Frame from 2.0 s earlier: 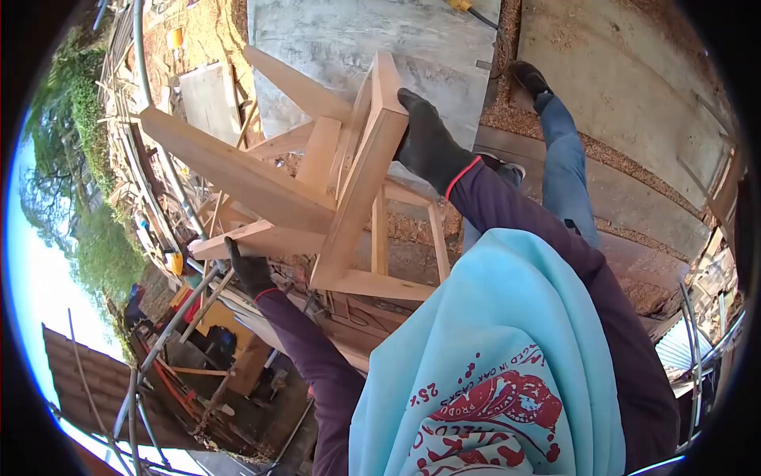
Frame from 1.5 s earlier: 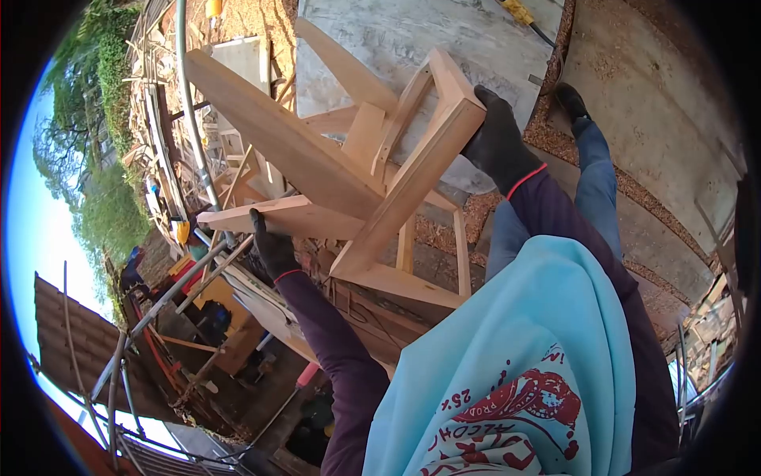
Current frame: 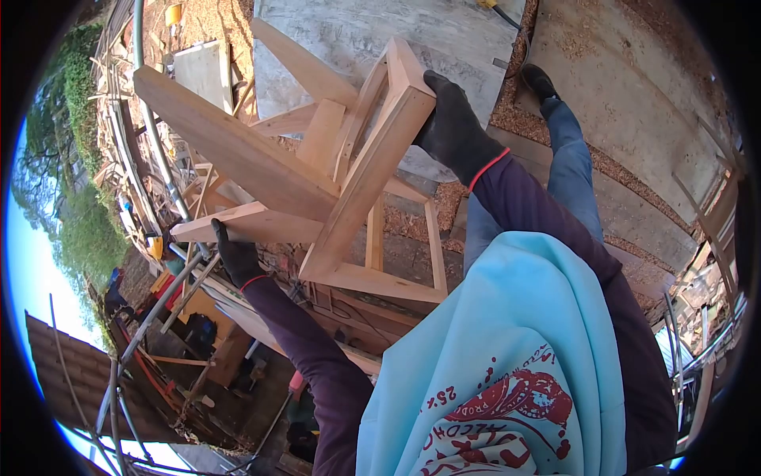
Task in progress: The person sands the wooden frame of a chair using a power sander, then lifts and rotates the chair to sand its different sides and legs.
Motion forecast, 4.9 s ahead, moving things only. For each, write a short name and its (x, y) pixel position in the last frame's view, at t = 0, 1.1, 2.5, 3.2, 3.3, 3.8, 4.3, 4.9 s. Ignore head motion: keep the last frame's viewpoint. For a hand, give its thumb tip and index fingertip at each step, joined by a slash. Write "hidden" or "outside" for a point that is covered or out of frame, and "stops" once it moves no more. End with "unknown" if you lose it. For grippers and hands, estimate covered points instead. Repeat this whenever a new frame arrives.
wooden chair frame: (327, 178) (333, 180) (351, 190) (319, 205) (324, 207) (333, 194) (336, 168) (346, 158)
left hand: (210, 223)/(223, 215) (214, 224)/(226, 217) (260, 262)/(262, 259) (231, 246)/(224, 247) (225, 245)/(224, 239) (263, 259)/(262, 266) (278, 250)/(264, 265) (309, 245)/(302, 253)
right hand: (425, 72)/(401, 78) (428, 75)/(408, 79) (481, 156)/(477, 147) (425, 133)/(424, 131) (422, 125)/(423, 128) (455, 120)/(453, 114) (463, 80)/(463, 91) (450, 101)/(450, 104)

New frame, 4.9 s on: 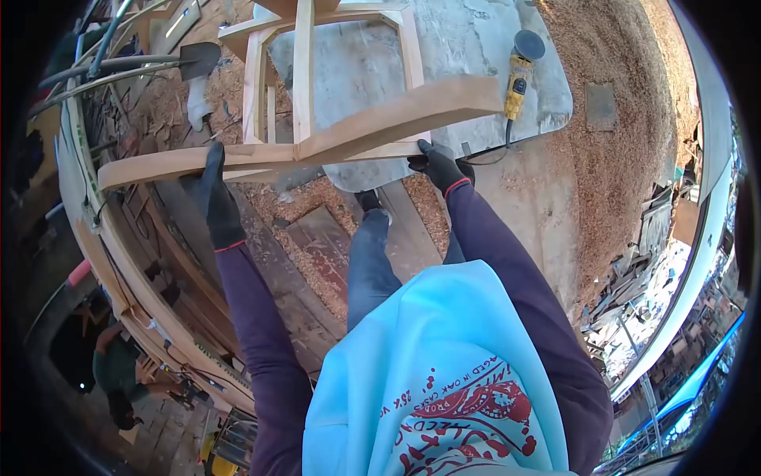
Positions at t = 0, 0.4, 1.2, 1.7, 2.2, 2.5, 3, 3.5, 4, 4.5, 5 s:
wooden chair frame: (315, 101) (331, 127) (319, 136) (319, 136) (319, 136) (319, 136) (319, 136) (319, 136) (319, 136) (314, 114) (327, 114)
yellow corded power sander: (520, 81) (520, 81) (520, 81) (516, 74) (510, 95) (448, 139) (435, 145) (467, 161) (477, 92) (481, 96) (482, 104)
left hand: (218, 147)/(200, 148) (258, 198)/(249, 190) (289, 234)/(282, 228) (445, 281)/(437, 279) (471, 205)/(464, 206) (462, 178)/(449, 183) (425, 213)/(435, 213) (431, 229)/(436, 229) (406, 235)/(411, 233) (225, 226)/(221, 220) (212, 197)/(208, 191)
right hand: (419, 141)/(413, 141) (418, 146)/(427, 152) (517, 122)/(530, 121) (500, 72)/(493, 75) (498, 108)/(495, 103) (460, 163)/(460, 151) (439, 183)/(440, 170) (462, 177)/(464, 173) (466, 110)/(470, 109) (467, 114)/(470, 116) (482, 156)/(494, 152)

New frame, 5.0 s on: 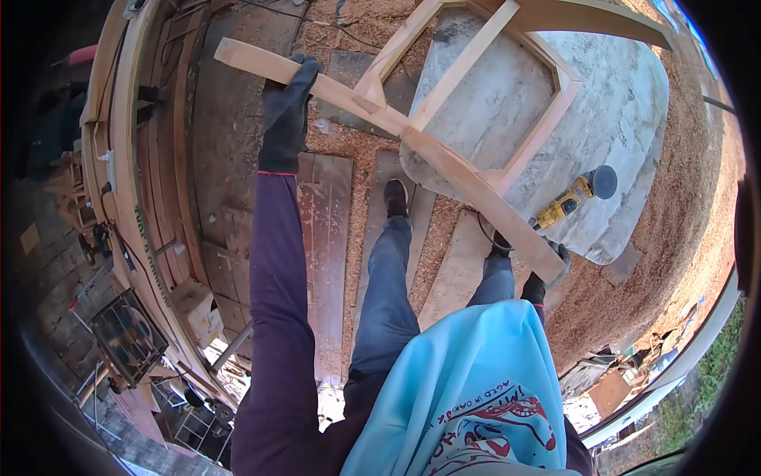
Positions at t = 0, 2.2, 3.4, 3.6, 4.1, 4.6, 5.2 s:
wooden chair frame: (458, 95) (436, 69) (454, 78) (457, 80) (459, 116) (465, 129) (479, 108)
yellow corded power sander: (571, 200) (571, 200) (571, 200) (571, 200) (562, 194) (556, 192) (556, 189)
left hand: (308, 67)/(306, 57) outside unknown
right hand: (547, 244)/(554, 248) (465, 201)/(472, 197) unknown

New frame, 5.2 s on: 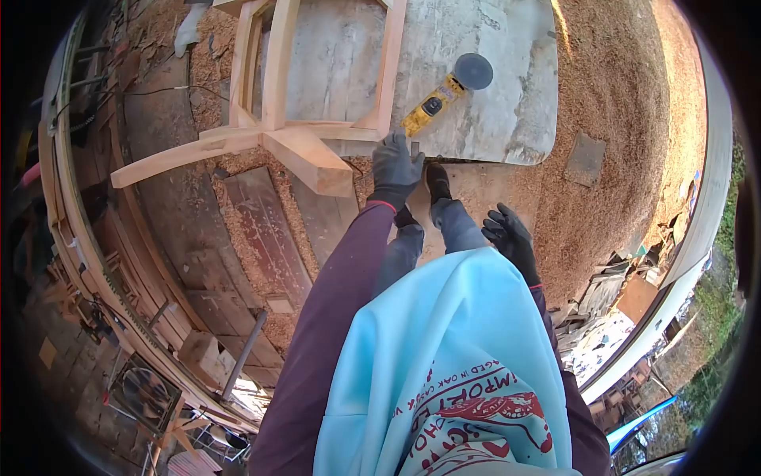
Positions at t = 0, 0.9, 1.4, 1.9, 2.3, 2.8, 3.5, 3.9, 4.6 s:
yellow corded power sander: (435, 102) (447, 97) (436, 103) (436, 103) (436, 103) (436, 103) (436, 103) (439, 99) (472, 116)
left hand: (419, 152)/(402, 135) (438, 138)/(417, 115) (371, 240)/(354, 235) (272, 269)/(278, 271) (342, 309)/(339, 312) (248, 229)/(257, 235) (427, 182)/(410, 152) (428, 130)/(409, 105) (470, 155)/(468, 149)
right hand: (511, 218)/(497, 206) (516, 228)/(503, 220) (653, 256)/(648, 235) unknown

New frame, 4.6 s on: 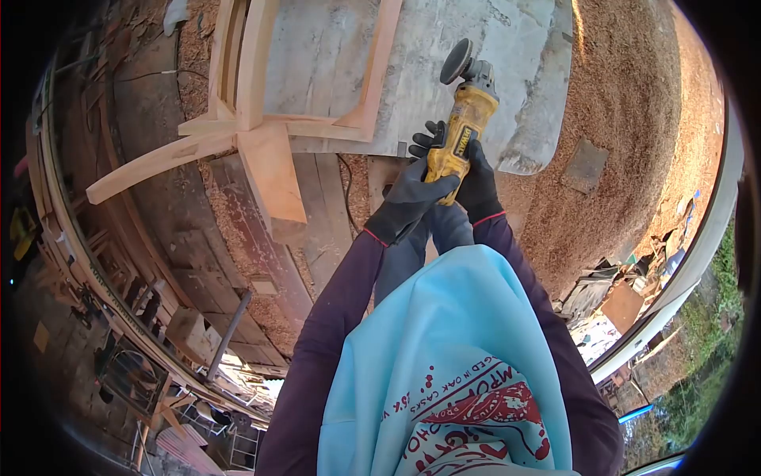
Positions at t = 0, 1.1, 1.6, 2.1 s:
wooden chair frame: (268, 89) (268, 89) (268, 89) (251, 49)
yellow corded power sander: (464, 129) (488, 133) (484, 137) (484, 137)
left hand: (455, 176)/(455, 166) (456, 159)/(439, 140) (116, 239)/(117, 231) (104, 172)/(103, 165)
right hand: (472, 139)/(438, 126) (491, 134)/(486, 131) (321, 134)/(323, 142) outside

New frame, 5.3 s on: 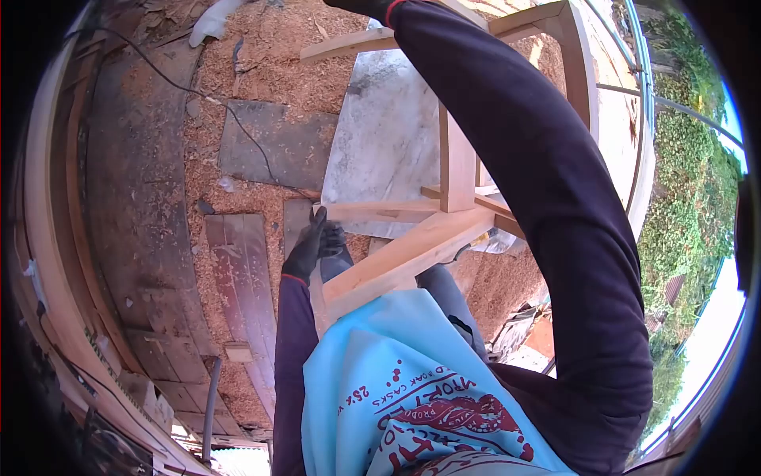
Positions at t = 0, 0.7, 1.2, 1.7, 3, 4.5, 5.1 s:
wooden chair frame: (458, 178) (479, 151) (498, 160) (507, 171) (524, 175) (509, 196) (510, 175)
left hand: (326, 213)/(336, 229) (330, 294)/(348, 273) (342, 276)/(342, 274) (363, 275)/(368, 271) (420, 291)/(406, 286) (405, 297)/(387, 282) (419, 294)/(410, 286)
right hand: outside (651, 96)/(665, 83) (556, 276)/(588, 230) (578, 261)/(587, 227) (562, 251)/(575, 225) (560, 244)/(568, 227) (556, 244)/(559, 228)

